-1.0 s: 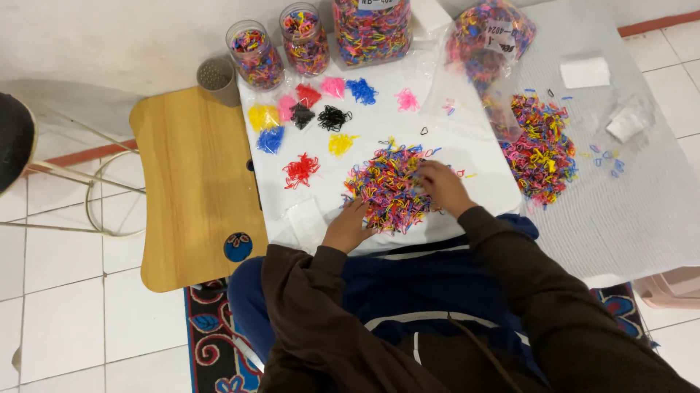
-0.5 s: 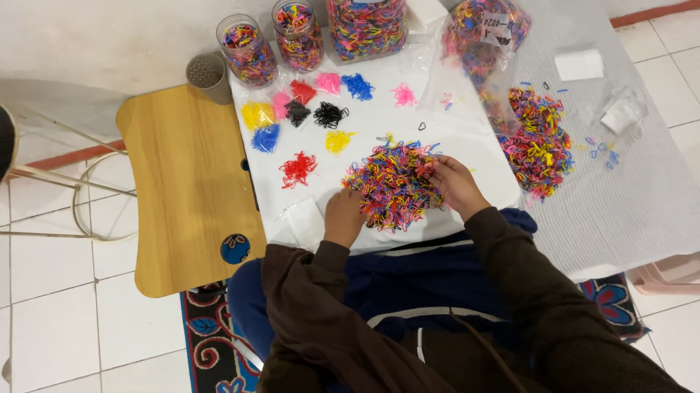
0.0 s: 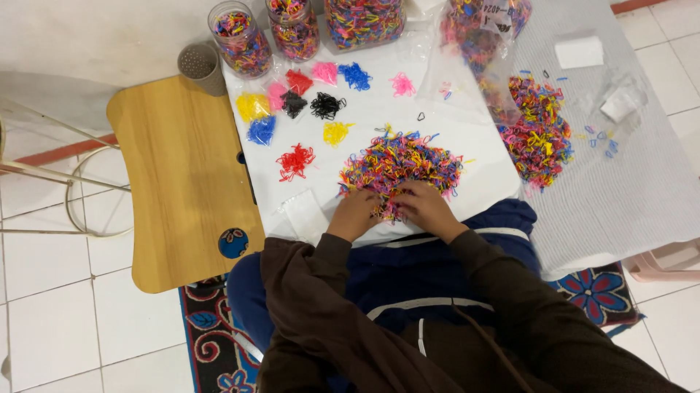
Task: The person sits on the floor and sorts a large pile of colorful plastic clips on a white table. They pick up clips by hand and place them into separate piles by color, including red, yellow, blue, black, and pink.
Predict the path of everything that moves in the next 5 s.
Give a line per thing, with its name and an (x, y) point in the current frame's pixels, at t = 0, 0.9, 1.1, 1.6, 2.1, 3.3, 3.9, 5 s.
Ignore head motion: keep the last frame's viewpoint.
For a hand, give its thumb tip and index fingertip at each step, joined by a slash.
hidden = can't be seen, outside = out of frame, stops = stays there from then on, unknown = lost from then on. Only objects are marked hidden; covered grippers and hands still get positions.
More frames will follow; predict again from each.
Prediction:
small bunch of colorful plastic clips: hidden hidden (401, 178) (390, 180) (385, 185) (379, 179) stops
left hand: (381, 219)/(381, 202) (374, 217)/(374, 206) (376, 212)/(376, 200) (378, 189)/(379, 174) (377, 184)/(378, 181) (373, 178)/(374, 175) (372, 177)/(375, 175) (380, 183)/(380, 179)
right hand: (399, 208)/(392, 199) (388, 184)/(385, 179) (406, 172)/(405, 170) (404, 180)/(396, 171) (392, 182)/(383, 178) (403, 176)/(383, 172) (398, 180)/(390, 168) (390, 184)/(386, 176)

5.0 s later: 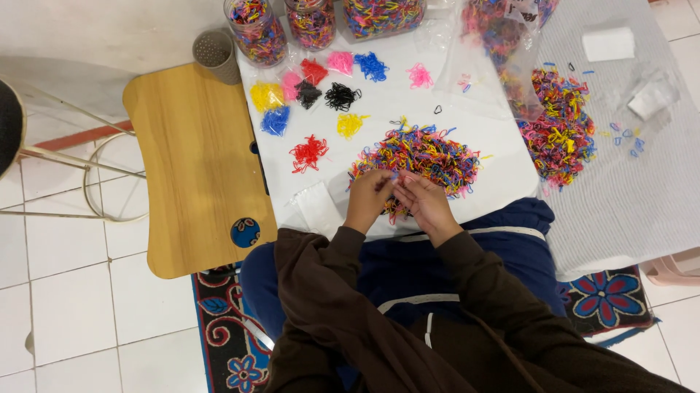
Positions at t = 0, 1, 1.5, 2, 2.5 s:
small bunch of colorful plastic clips: (395, 177) (412, 158) (406, 157) (417, 174) (410, 173)
left hand: (395, 180)/(396, 176) (379, 173)/(381, 174) (373, 169)/(378, 166) (377, 172)/(381, 168) (380, 171)/(384, 167)
right hand: (405, 180)/(401, 172) (408, 158)/(404, 150) (405, 152)/(406, 146) (418, 173)/(412, 164) (411, 171)/(410, 164)

